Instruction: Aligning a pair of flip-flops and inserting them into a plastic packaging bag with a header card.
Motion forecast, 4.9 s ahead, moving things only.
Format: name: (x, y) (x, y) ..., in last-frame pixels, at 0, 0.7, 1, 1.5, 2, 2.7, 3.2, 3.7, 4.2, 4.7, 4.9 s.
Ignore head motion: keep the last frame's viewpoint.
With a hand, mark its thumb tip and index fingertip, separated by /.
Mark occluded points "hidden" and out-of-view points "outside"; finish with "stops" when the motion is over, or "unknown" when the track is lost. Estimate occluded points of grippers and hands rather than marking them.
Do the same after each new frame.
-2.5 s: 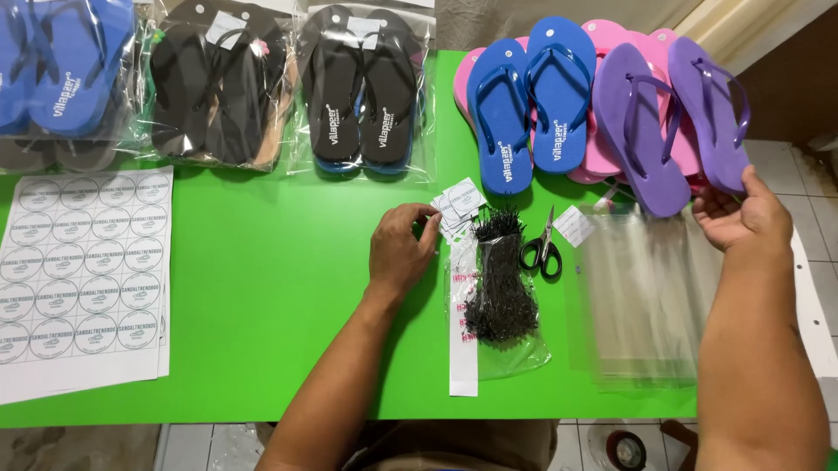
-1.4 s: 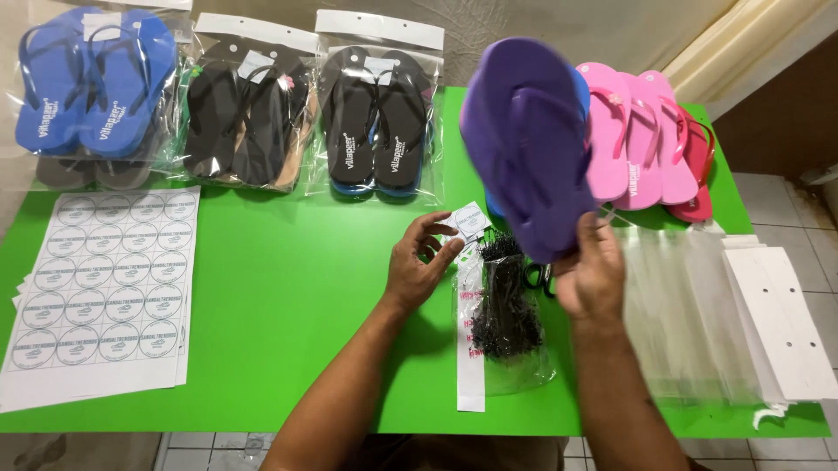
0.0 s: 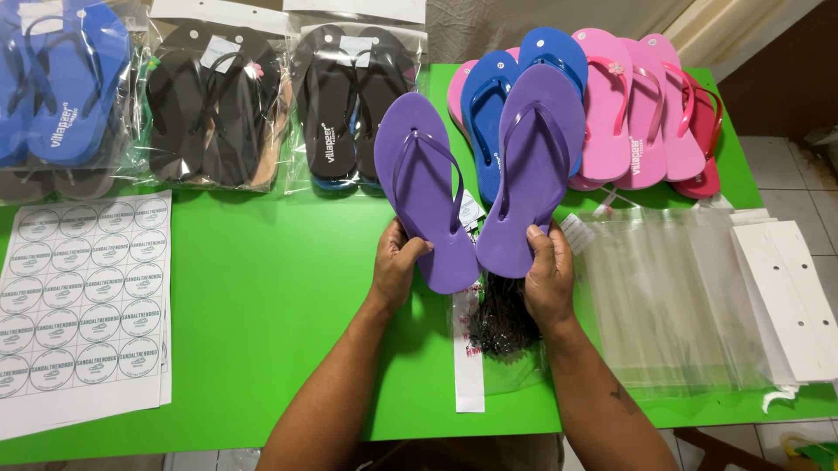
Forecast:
purple flip-flop: (424, 191) (427, 187) (430, 184) (429, 185) (414, 188) (396, 205) (400, 204) (422, 212) (436, 221) (433, 220) (423, 215)
purple flip-flop: (534, 170) (531, 170) (531, 169) (532, 169) (528, 168) (600, 190) (598, 192) (589, 197) (520, 214) (518, 211) (548, 195)
left hand: (431, 244)/(426, 229) (437, 237)/(433, 222) (439, 236)/(433, 225) (437, 238)/(431, 226) (411, 242)/(412, 223) (365, 205)/(459, 216) (369, 200)/(464, 220) (394, 214)/(437, 268) (411, 226)/(448, 281) (407, 225)/(453, 280) (399, 213)/(450, 272)
right hand: (532, 230)/(526, 228) (532, 229)/(522, 223) (531, 229)/(523, 225) (532, 230)/(525, 231) (527, 231)/(521, 227) (571, 232)/(521, 217) (558, 234)/(523, 218) (574, 221)/(542, 242) (533, 217)/(516, 266) (532, 218)/(511, 266) (543, 234)/(524, 257)

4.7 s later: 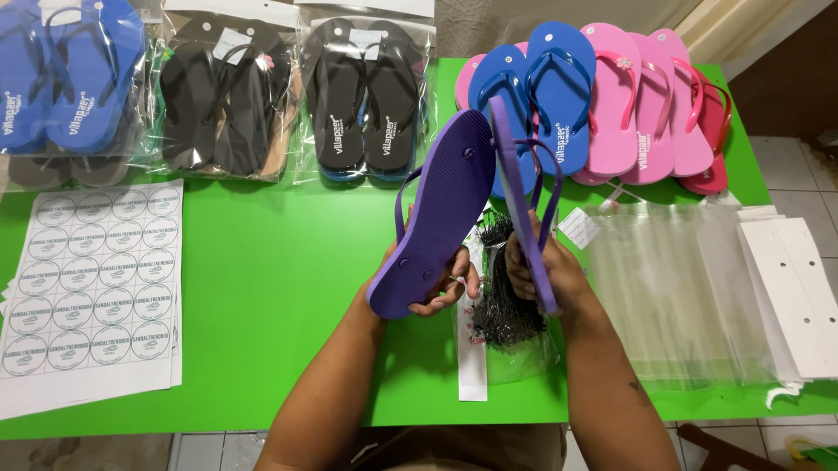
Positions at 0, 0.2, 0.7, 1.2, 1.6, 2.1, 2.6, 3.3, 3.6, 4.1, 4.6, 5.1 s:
purple flip-flop: (437, 213) (428, 209) (427, 208) (428, 207) (424, 208) (373, 215) (318, 290) (317, 292) (308, 293) (306, 293) (308, 287) (310, 286)
purple flip-flop: (522, 204) (552, 188) (559, 187) (562, 186) (563, 186) (606, 169) (479, 229) (380, 280) (374, 280) (374, 280) (375, 277) (378, 273)
left hand: (411, 216)/(456, 272) (404, 205)/(454, 264) (401, 202)/(451, 260) (401, 203)/(451, 261) (398, 202)/(450, 259) (365, 235)/(364, 244) (306, 302)/(266, 285) (317, 316)/(269, 289) (308, 317)/(254, 288) (369, 400)/(329, 301) (355, 367)/(326, 311) (356, 368)/(328, 312)
right hand: (536, 211)/(514, 259) (546, 227)/(527, 250) (530, 237)/(522, 234) (532, 240)/(542, 241) (533, 239)/(543, 240) (597, 220)/(561, 222) (497, 273)/(494, 254) (379, 320)/(408, 273) (374, 316)/(411, 253) (362, 388)/(363, 298) (376, 362)/(372, 297) (369, 362)/(376, 285)

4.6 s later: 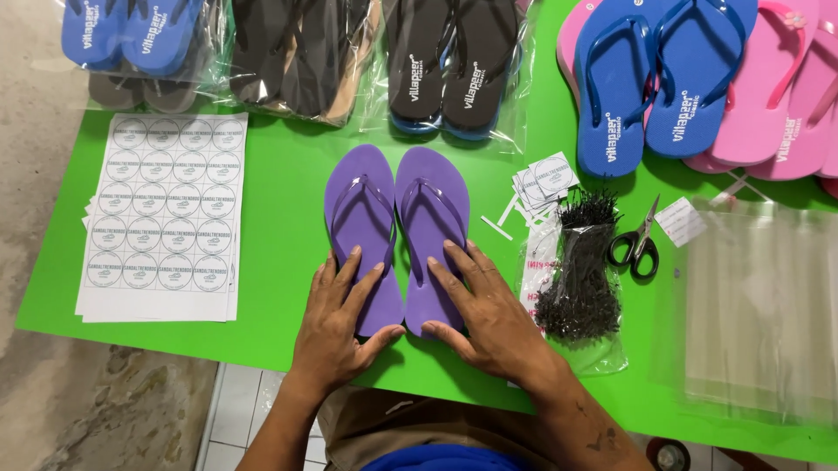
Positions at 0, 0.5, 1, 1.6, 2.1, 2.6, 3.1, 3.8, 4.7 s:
left hand: (402, 328)/(379, 267) (403, 329)/(381, 269) (398, 322)/(384, 269) (397, 322)/(384, 271) (397, 325)/(386, 272) (417, 342)/(405, 319) (638, 339)/(637, 292) (627, 344)/(622, 286) (623, 341)/(618, 285)
right hand: (425, 328)/(430, 261) (417, 326)/(435, 249) (406, 333)/(422, 257) (406, 318)/(420, 258) (405, 321)/(424, 252) (657, 192)/(647, 186) (647, 189)/(637, 185) (616, 193)/(616, 195) (573, 230)/(576, 224)

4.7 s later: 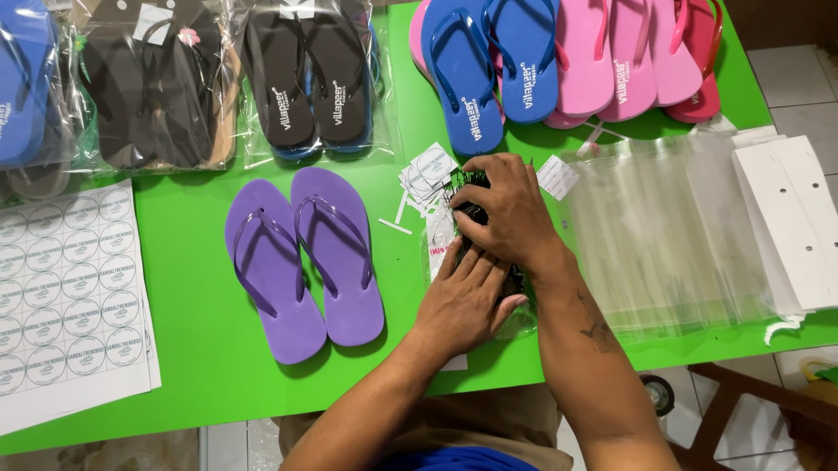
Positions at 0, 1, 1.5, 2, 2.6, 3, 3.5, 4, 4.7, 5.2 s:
thin black tag fastener: hidden hidden hidden hidden (503, 178) (530, 164) (519, 158) (470, 204) (457, 239) (451, 205)
left hand: (524, 299)/(511, 249) (520, 298)/(509, 253) (523, 297)/(511, 248) (522, 298)/(509, 250) (525, 299)/(510, 251) (524, 300)/(509, 250) (523, 291)/(510, 245) (451, 248)/(458, 232) (464, 256)/(465, 251) (346, 254)/(348, 243)
right hand: (458, 209)/(459, 203) (455, 216)/(463, 210) (475, 169)/(484, 168) (458, 179)/(461, 178) (511, 150)/(510, 156) (544, 136)/(544, 141) (533, 144)/(530, 143) (484, 177)/(479, 177) (461, 191)/(450, 203) (458, 196)/(455, 195)

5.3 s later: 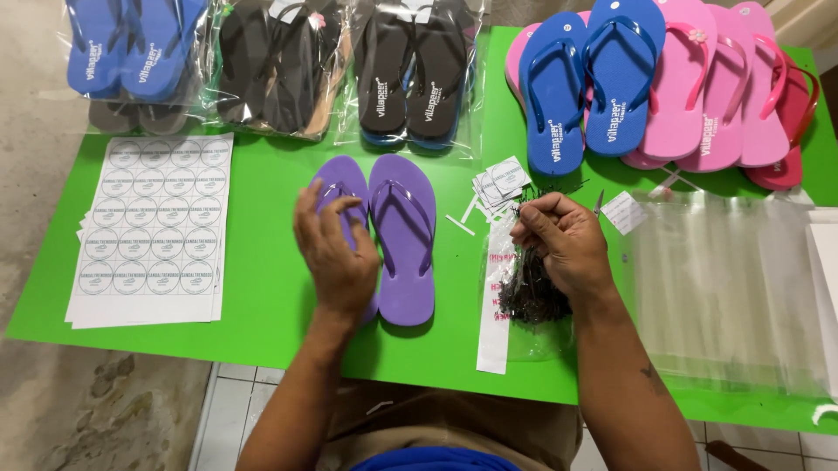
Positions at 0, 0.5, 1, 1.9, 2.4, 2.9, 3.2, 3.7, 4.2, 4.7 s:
thin black tag fastener: (521, 213) (432, 238) (383, 228) (387, 223) (403, 214) (406, 200) stops
left hand: (352, 218)/(354, 206) (372, 228)/(367, 216) (377, 232)/(372, 220) (362, 218)/(357, 220) (398, 201)/(395, 200) (402, 199)/(406, 193) (402, 200)/(400, 195) (402, 201)/(400, 198) stops
right hand: (527, 207)/(524, 206) (436, 242)/(442, 244) (394, 231)/(400, 226) (413, 218)/(419, 217) (409, 221)/(417, 223) (413, 209)/(411, 204) stops

